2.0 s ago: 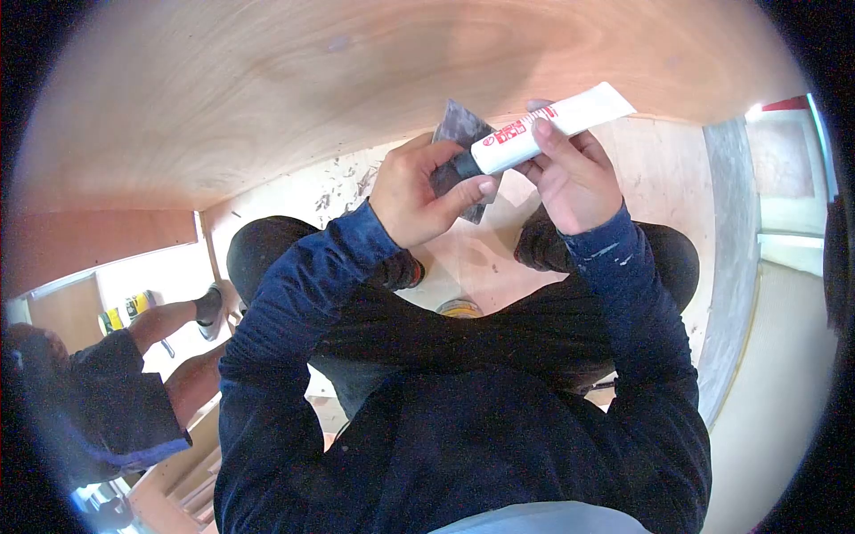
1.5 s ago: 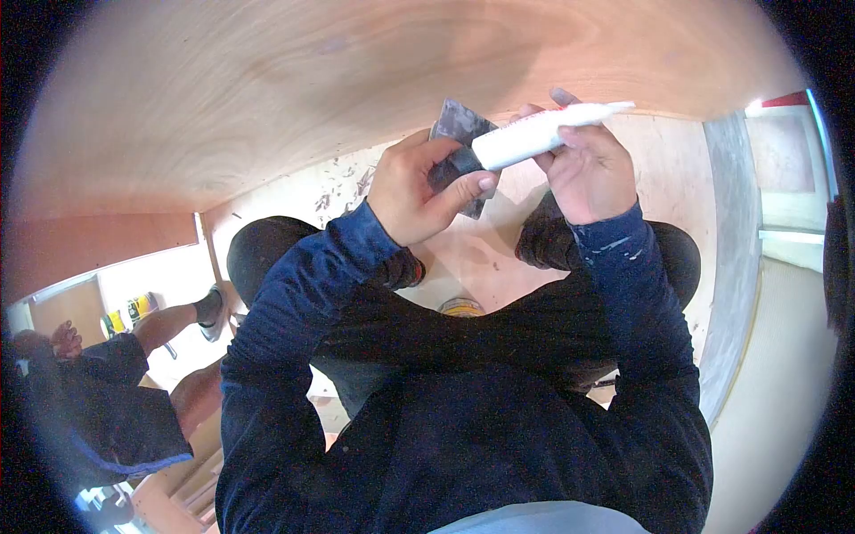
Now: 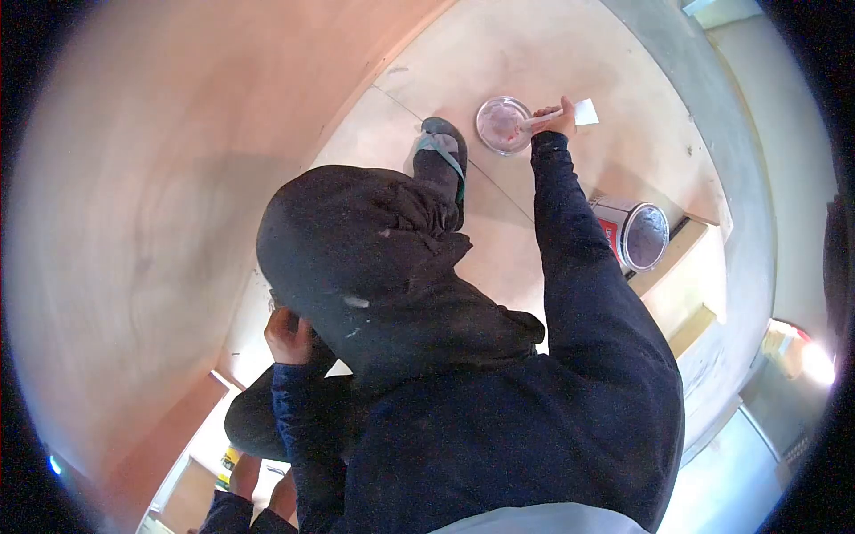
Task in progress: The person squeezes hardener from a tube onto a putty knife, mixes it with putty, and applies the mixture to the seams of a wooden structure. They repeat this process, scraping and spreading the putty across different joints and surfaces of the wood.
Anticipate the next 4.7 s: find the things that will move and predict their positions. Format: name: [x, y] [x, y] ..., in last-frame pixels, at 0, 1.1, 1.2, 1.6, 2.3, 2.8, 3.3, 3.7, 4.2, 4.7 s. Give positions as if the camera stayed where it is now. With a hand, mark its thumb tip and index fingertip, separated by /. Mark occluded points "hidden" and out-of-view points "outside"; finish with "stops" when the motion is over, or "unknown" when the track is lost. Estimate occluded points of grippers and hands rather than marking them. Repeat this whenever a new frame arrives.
white hardener tube: [561, 116] [541, 102] [541, 102] [553, 110] hidden [132, 312] [167, 279] [168, 292] [149, 309] [170, 306]
black tube cap: hidden hidden hidden hidden [156, 334] [175, 352] [184, 324] [171, 364] [165, 372] [174, 364]
metal putty scraper: hidden hidden hidden [266, 308] [139, 310] [145, 331] [155, 298] [140, 333] [137, 342] [144, 333]
left hand: [302, 315]/[296, 313] [302, 318]/[291, 312] [302, 320]/[292, 313] [296, 316]/[287, 313] [170, 334]/[151, 316] [178, 355]/[158, 333] [195, 316]/[165, 306] [186, 357]/[151, 346] [181, 359]/[144, 350] [191, 351]/[155, 340]
right hand: [564, 97]/[559, 107] [538, 87]/[537, 95] [539, 86]/[540, 94] [558, 91]/[553, 102] unknown

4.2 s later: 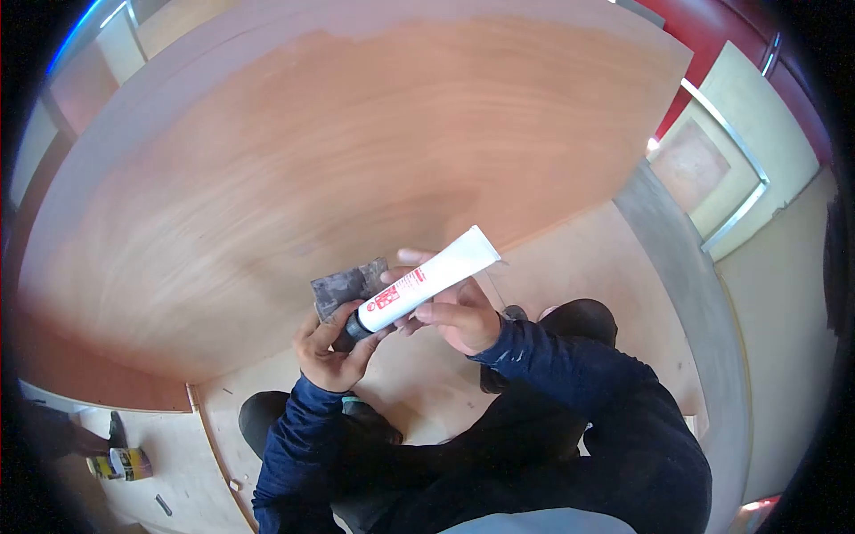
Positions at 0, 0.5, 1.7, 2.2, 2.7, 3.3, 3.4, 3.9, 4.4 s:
white hardener tube: [425, 282] [433, 293] [447, 308] [445, 311] [433, 291] [428, 286] [430, 286] [434, 286] [430, 299]
metal putty scraper: [350, 291] [350, 293] [383, 315] [377, 309] [354, 289] [348, 284] [349, 286] [358, 288] [345, 293]
left hand: [380, 333]/[361, 301] [382, 336]/[361, 305] [366, 330]/[375, 317] [366, 328]/[371, 319] [377, 330]/[358, 297] [377, 325]/[353, 294] [381, 327]/[358, 293] [380, 332]/[359, 300] [368, 339]/[348, 309]
right hand: [413, 309]/[403, 273] [415, 320]/[414, 300] [431, 338]/[416, 303] [426, 340]/[412, 307] [424, 305]/[411, 283] [427, 296]/[410, 269] [430, 296]/[415, 270] [423, 300]/[415, 283] [423, 323]/[407, 284]

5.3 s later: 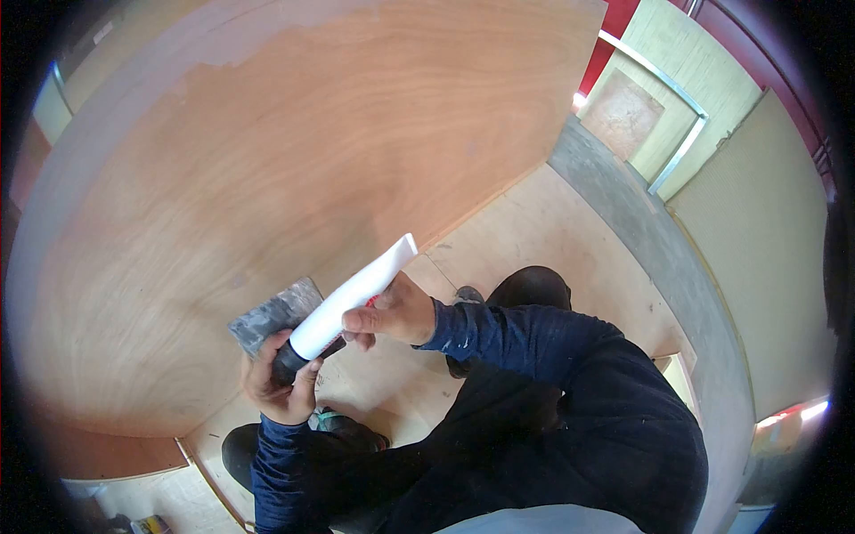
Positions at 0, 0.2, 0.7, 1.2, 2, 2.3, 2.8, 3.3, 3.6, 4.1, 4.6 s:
white hardener tube: [351, 299] [341, 298] [347, 299] [300, 314] [266, 383] [276, 374] [279, 349] [285, 362] [315, 335] [326, 352] [520, 265]
black tube cap: [287, 359] [271, 358] [271, 350] [278, 351] [273, 347] [276, 341] [286, 337] [283, 340] [294, 338] [325, 345] [499, 227]
metal putty scraper: [279, 320] [273, 319] [274, 313] [271, 313] [259, 323] [263, 323] [266, 313] [264, 314] [274, 312] [307, 319] [289, 332]
left hand: [315, 356]/[289, 336] [294, 357]/[273, 336] [296, 355]/[271, 330] [306, 350]/[277, 325] [304, 358]/[275, 325] [309, 356]/[280, 322] [312, 350]/[282, 322] [314, 352]/[283, 323] [321, 347]/[288, 320] [339, 352]/[315, 335] [288, 348]/[275, 328]
right hand: [345, 318]/[338, 314] [354, 320]/[327, 294] [360, 316]/[348, 294] [367, 281]/[344, 245] [379, 266]/[357, 237] [376, 251]/[354, 237] [387, 236]/[369, 233] [367, 261]/[353, 250] [359, 241]/[350, 241] [367, 275]/[360, 270] [542, 222]/[536, 219]

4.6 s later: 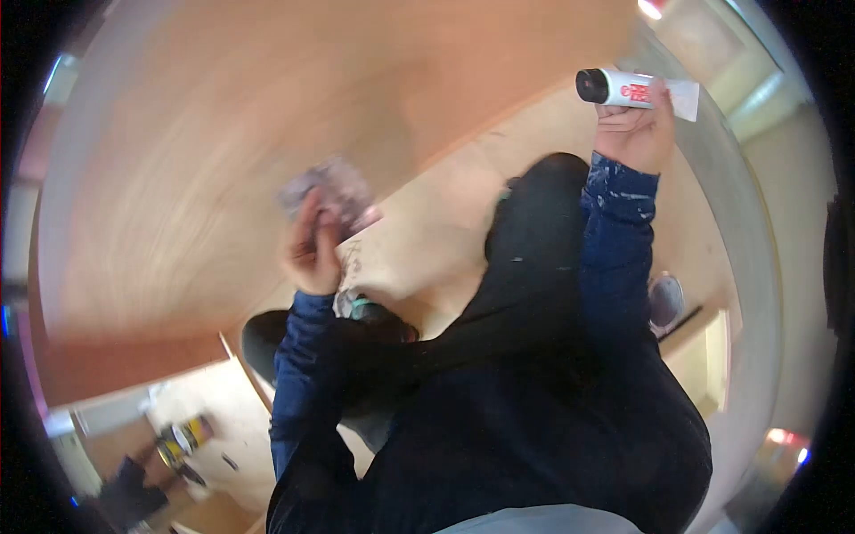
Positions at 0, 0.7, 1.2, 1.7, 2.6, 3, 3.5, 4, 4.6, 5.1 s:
white hardener tube: [647, 93] [552, 285] hidden hidden [522, 289] [522, 289] [522, 289] [522, 289] [522, 289] hidden
metal putty scraper: [331, 200] [356, 190] [382, 191] [349, 191] [295, 218] [300, 221] [305, 211] [304, 215] [307, 203] [380, 149]
metal putty scraper: hidden hidden [402, 178] [611, 167] [634, 298] [636, 299] [638, 300] [641, 301] [646, 301] [693, 208]
left hand: [330, 219]/[315, 196] [335, 190]/[338, 185] [351, 183]/[356, 184] [310, 180]/[319, 176] [276, 209]/[282, 202] [282, 213]/[290, 207] [287, 205]/[300, 198] [285, 209]/[294, 202] [289, 195]/[300, 189] [356, 140]/[380, 129]
right hand: [644, 89]/[635, 85] [550, 266]/[567, 264] [418, 180]/[432, 139] [628, 181]/[637, 153] [638, 289]/[639, 288] [630, 296]/[635, 293] [641, 304]/[646, 300] [630, 290]/[633, 284] [651, 307]/[652, 300] [694, 223]/[698, 208]

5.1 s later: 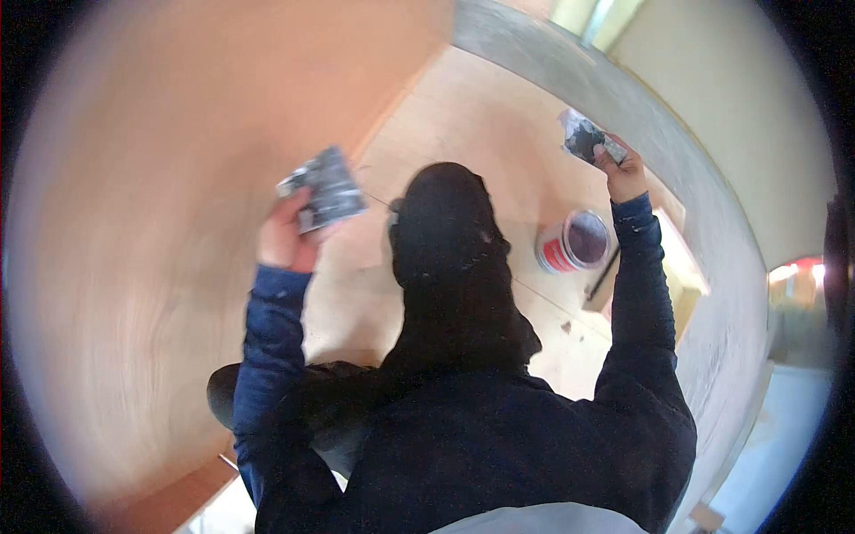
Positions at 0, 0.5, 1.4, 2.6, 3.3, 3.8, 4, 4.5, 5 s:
metal putty scraper: [323, 191] [310, 187] [309, 178] [295, 174] [295, 176] [294, 180] [296, 178] [285, 192] [258, 237]
metal putty scraper: [589, 139] [345, 105] [353, 159] [377, 126] [374, 134] [382, 142] [390, 145] [480, 67] [567, 183]
left hand: [302, 189]/[317, 174] [283, 199]/[298, 181] [286, 191]/[279, 177] [280, 188]/[271, 178] [279, 191]/[277, 182] [280, 192]/[275, 183] [280, 191]/[274, 183] [264, 215]/[258, 203] [250, 249]/[247, 239]
right hand: [595, 149]/[594, 136] [362, 104]/[352, 92] [349, 166]/[323, 138] [421, 131]/[357, 125] [418, 138]/[351, 139] [424, 145]/[361, 142] [440, 144]/[377, 139] [490, 74]/[481, 46] [567, 189]/[568, 173]

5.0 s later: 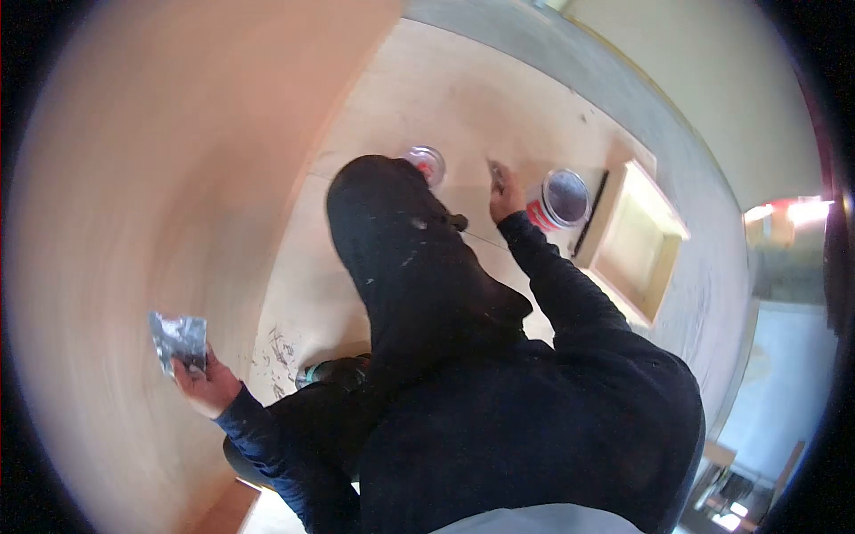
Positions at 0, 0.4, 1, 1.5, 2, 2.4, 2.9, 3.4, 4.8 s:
metal putty scraper: [179, 344] [171, 347] [172, 351] [171, 348] [183, 342] [184, 339] [184, 341] [184, 341] [187, 372]
metal putty scraper: [497, 176] [564, 256] [543, 272] [528, 84] [541, 14] outside outside outside [421, 168]
left hand: [175, 361]/[171, 348] [167, 363]/[163, 347] [163, 365]/[160, 345] [164, 361]/[162, 345] [176, 362]/[172, 349] [177, 364]/[171, 351] [175, 367]/[170, 353] [174, 367]/[169, 350] [179, 388]/[177, 372]
right hand: [497, 183]/[496, 164] [558, 267]/[568, 244] [539, 284]/[535, 263] [550, 75]/[529, 55] outside unknown

